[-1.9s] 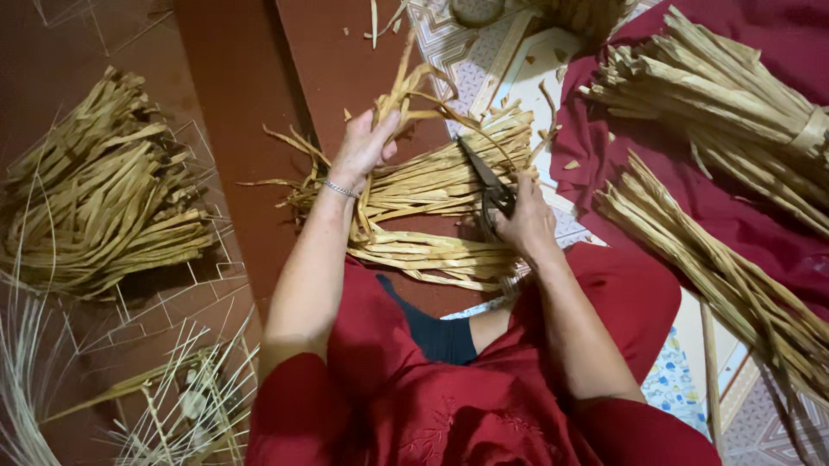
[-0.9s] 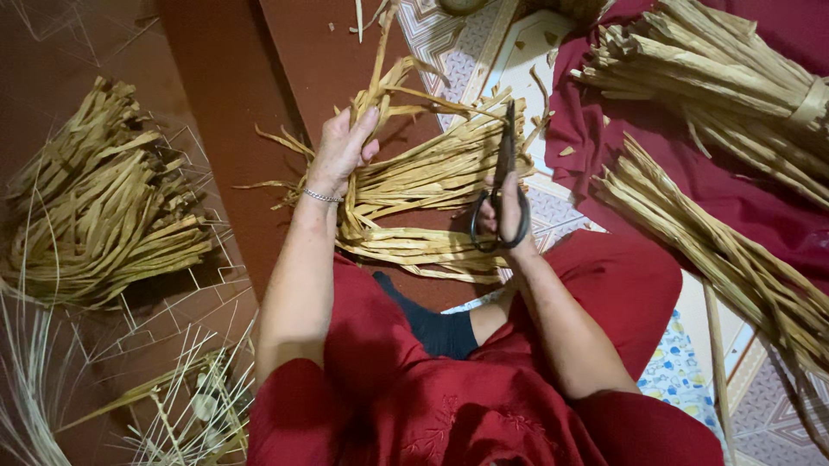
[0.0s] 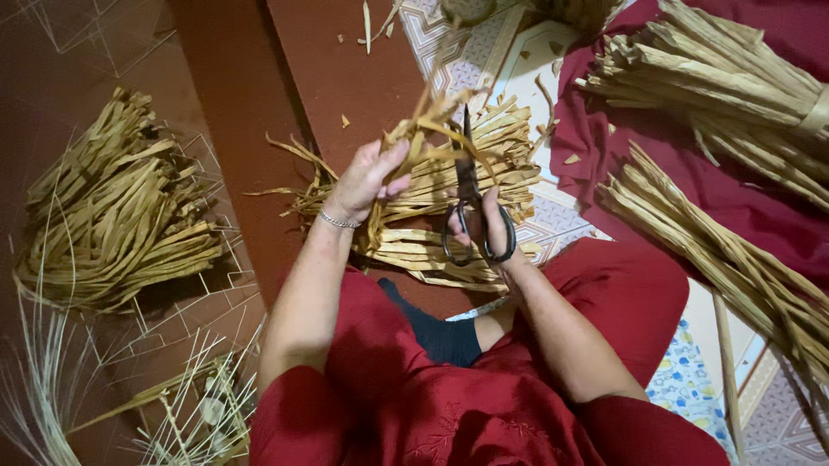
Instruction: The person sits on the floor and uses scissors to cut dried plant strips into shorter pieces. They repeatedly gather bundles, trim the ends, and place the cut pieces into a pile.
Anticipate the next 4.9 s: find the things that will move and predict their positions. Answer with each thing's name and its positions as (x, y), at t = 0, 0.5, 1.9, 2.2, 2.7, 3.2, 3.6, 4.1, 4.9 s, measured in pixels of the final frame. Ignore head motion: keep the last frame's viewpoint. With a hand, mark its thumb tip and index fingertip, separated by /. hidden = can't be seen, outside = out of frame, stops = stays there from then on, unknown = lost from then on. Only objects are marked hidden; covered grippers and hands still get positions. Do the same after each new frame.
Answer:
large black scissors: (470, 197) (481, 208) (518, 190) (531, 184) (522, 200) (466, 204) (468, 211) (526, 180) (508, 157)
bundle of long dried strips: (373, 217) (367, 221) (358, 222) (357, 224) (360, 232) (390, 244) (398, 246) (359, 228) (347, 192)
left hand: (402, 145)/(424, 149) (400, 143)/(409, 137) (392, 152)/(395, 141) (396, 164)/(396, 141) (406, 158)/(396, 124) (428, 176)/(421, 135) (434, 173)/(431, 164) (404, 142)/(396, 122) (331, 109)/(331, 111)
right hand: (496, 187)/(450, 202) (483, 196)/(463, 213) (505, 201)/(515, 177) (517, 202)/(525, 172) (498, 217)/(523, 171) (455, 245)/(473, 190) (457, 244)/(473, 197) (507, 189)/(522, 173) (468, 211)/(499, 168)

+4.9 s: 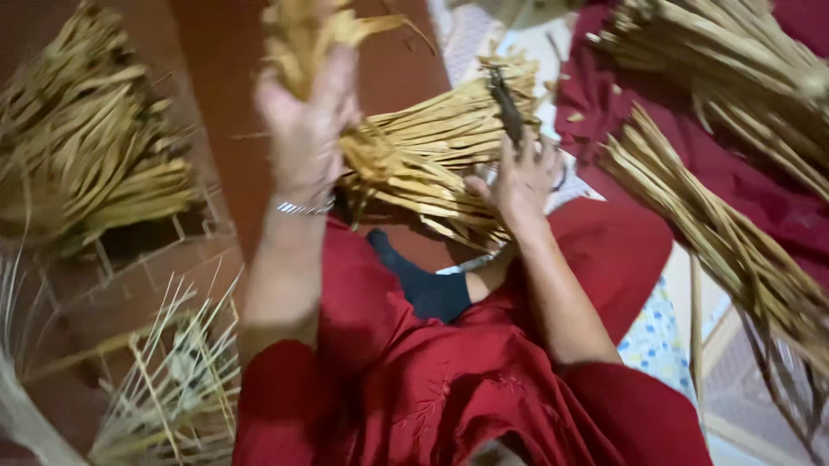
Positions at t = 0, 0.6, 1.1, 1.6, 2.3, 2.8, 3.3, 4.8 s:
bundle of long dried strips: (363, 149) (393, 161) (710, 184) (755, 280) (720, 291) (718, 257) (727, 254) (727, 254)
single pale dried strip: (697, 330) (697, 330) (697, 330) (697, 330) (697, 330) (697, 330) (825, 437) outside
left hand: (341, 52)/(340, 55) (502, 106)/(502, 13) (560, 253)/(590, 190) (648, 189)/(673, 182) (672, 194)/(714, 186) (655, 161)/(703, 149) (656, 175)/(702, 156) (656, 219)/(687, 179)
right hand: (469, 182)/(506, 138) (384, 235)/(402, 166) outside/(825, 180) outside outside (811, 411)/(819, 413) (765, 383)/(768, 382) outside

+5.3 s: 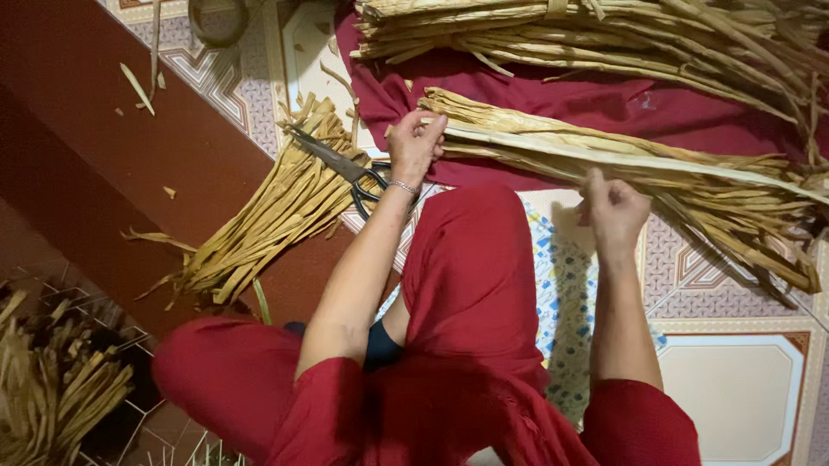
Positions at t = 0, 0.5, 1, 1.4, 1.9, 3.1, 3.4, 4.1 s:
large black scissors: (348, 170) (348, 170) (348, 170) (348, 170) (364, 156) (349, 162) (358, 153) (357, 151)
single pale dried strip: (622, 159) (667, 141) (536, 139) stops
bunch of tan dried strips: (275, 210) (275, 210) (275, 210) (275, 210) (275, 210) (286, 205) stops
left hand: (443, 118)/(439, 115) (429, 115)/(416, 109) (349, 122)/(346, 113) (257, 187)/(255, 184) (313, 193)/(306, 192) (272, 159)/(272, 155) (291, 167)/(290, 163) (296, 171)/(294, 165)
right hand: (593, 171)/(588, 185) (491, 147)/(508, 96) (505, 134)/(512, 90) (387, 162)/(396, 152) (389, 182)/(388, 157) (360, 169)/(339, 169) (364, 162)/(350, 168) (360, 165)/(357, 178)

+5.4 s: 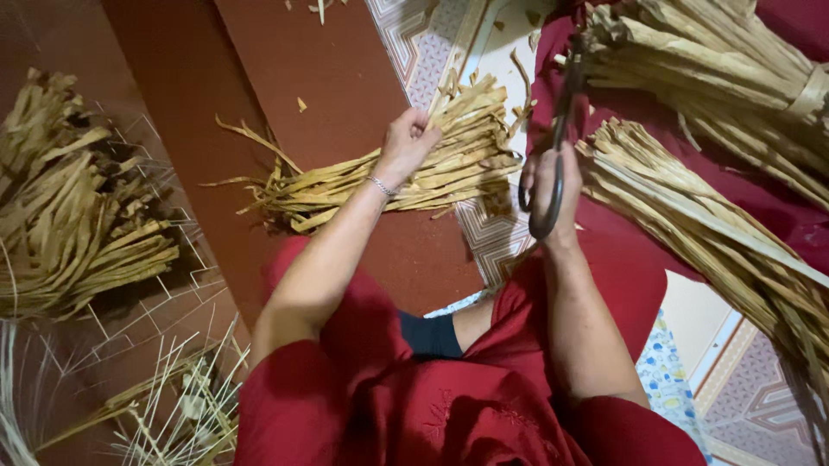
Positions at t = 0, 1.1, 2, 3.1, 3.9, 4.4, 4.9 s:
large black scissors: (558, 140) (501, 154) (560, 134) (502, 154) (506, 151) (554, 144) (546, 144)
left hand: (438, 132)/(432, 130) (452, 144)/(455, 161) (438, 146)/(430, 137) (455, 139)/(454, 151) (460, 143)/(460, 148) (441, 117)/(435, 117) (438, 135)/(435, 132)
right hand: (550, 149)/(542, 150) (500, 169)/(487, 177) (559, 146)/(534, 146) (503, 164)/(484, 171) (510, 161)/(484, 162) (558, 151)/(523, 154) (547, 153)/(517, 154)

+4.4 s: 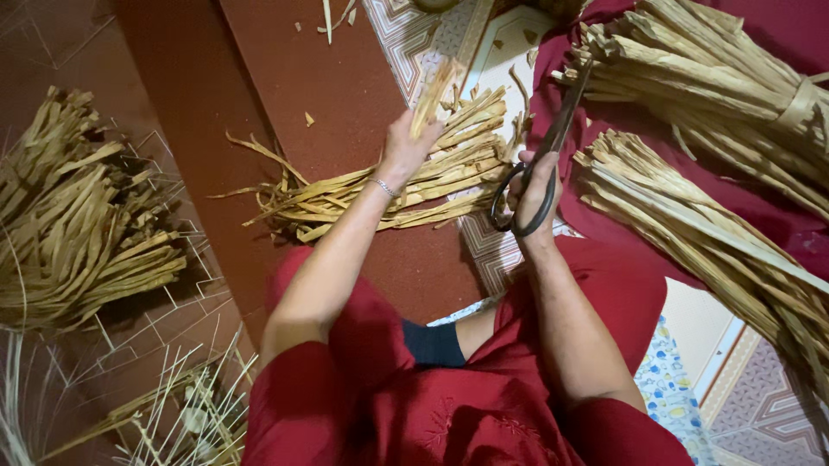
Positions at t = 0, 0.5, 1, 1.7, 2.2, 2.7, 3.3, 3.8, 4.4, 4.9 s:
large black scissors: (549, 149) (541, 149) (532, 155) (496, 163) (508, 160) (530, 152) (494, 162) (495, 163) (506, 159) (531, 154)
bunch of tan dried strips: (408, 149) (414, 154) (416, 149) (420, 159) (422, 162) (420, 138) (407, 153) (413, 161) (415, 159) (426, 142)
left hand: (438, 124)/(432, 124) (436, 141)/(433, 138) (436, 135)/(432, 128) (453, 147)/(452, 142) (453, 145)/(453, 142) (448, 125)/(437, 114) (442, 140)/(439, 138) (445, 151)/(442, 140) (442, 147)/(439, 138) (451, 136)/(444, 126)
right hand: (554, 156)/(519, 159) (543, 158)/(514, 159) (531, 161)/(508, 164) (496, 173)/(483, 183) (510, 171)/(488, 177) (530, 162)/(506, 165) (496, 176)/(483, 180) (494, 177)/(484, 187) (508, 170)/(489, 176) (533, 161)/(507, 165)

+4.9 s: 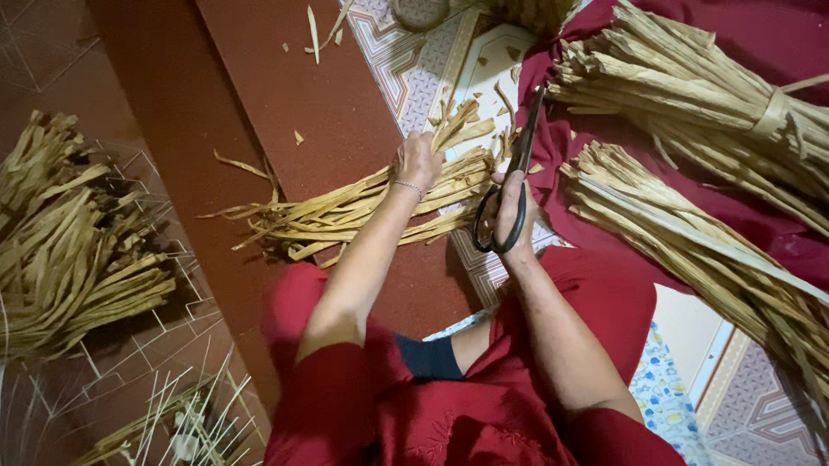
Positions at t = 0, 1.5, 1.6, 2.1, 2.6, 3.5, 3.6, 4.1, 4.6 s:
large black scissors: (518, 168) (477, 179) (480, 178) (480, 182) (485, 176) (508, 172) (504, 172) (484, 176) (483, 173)
bunch of tan dried strips: (417, 158) (407, 169) (408, 174) (414, 177) (413, 177) (409, 157) (410, 153) (409, 167) (412, 167)
left hand: (441, 152)/(434, 142) (435, 159)/(428, 149) (439, 165)/(431, 158) (445, 172)/(440, 161) (443, 170)/(439, 158) (430, 146)/(424, 137) (432, 143)/(425, 134) (440, 159)/(437, 165) (440, 158)/(438, 165)
right hand: (520, 174)/(496, 179) (476, 197)/(467, 190) (478, 193)/(468, 193) (480, 194)/(465, 198) (486, 191)/(465, 194) (510, 177)/(487, 181) (505, 180)/(483, 185) (485, 190)/(473, 204) (483, 185)/(470, 197)

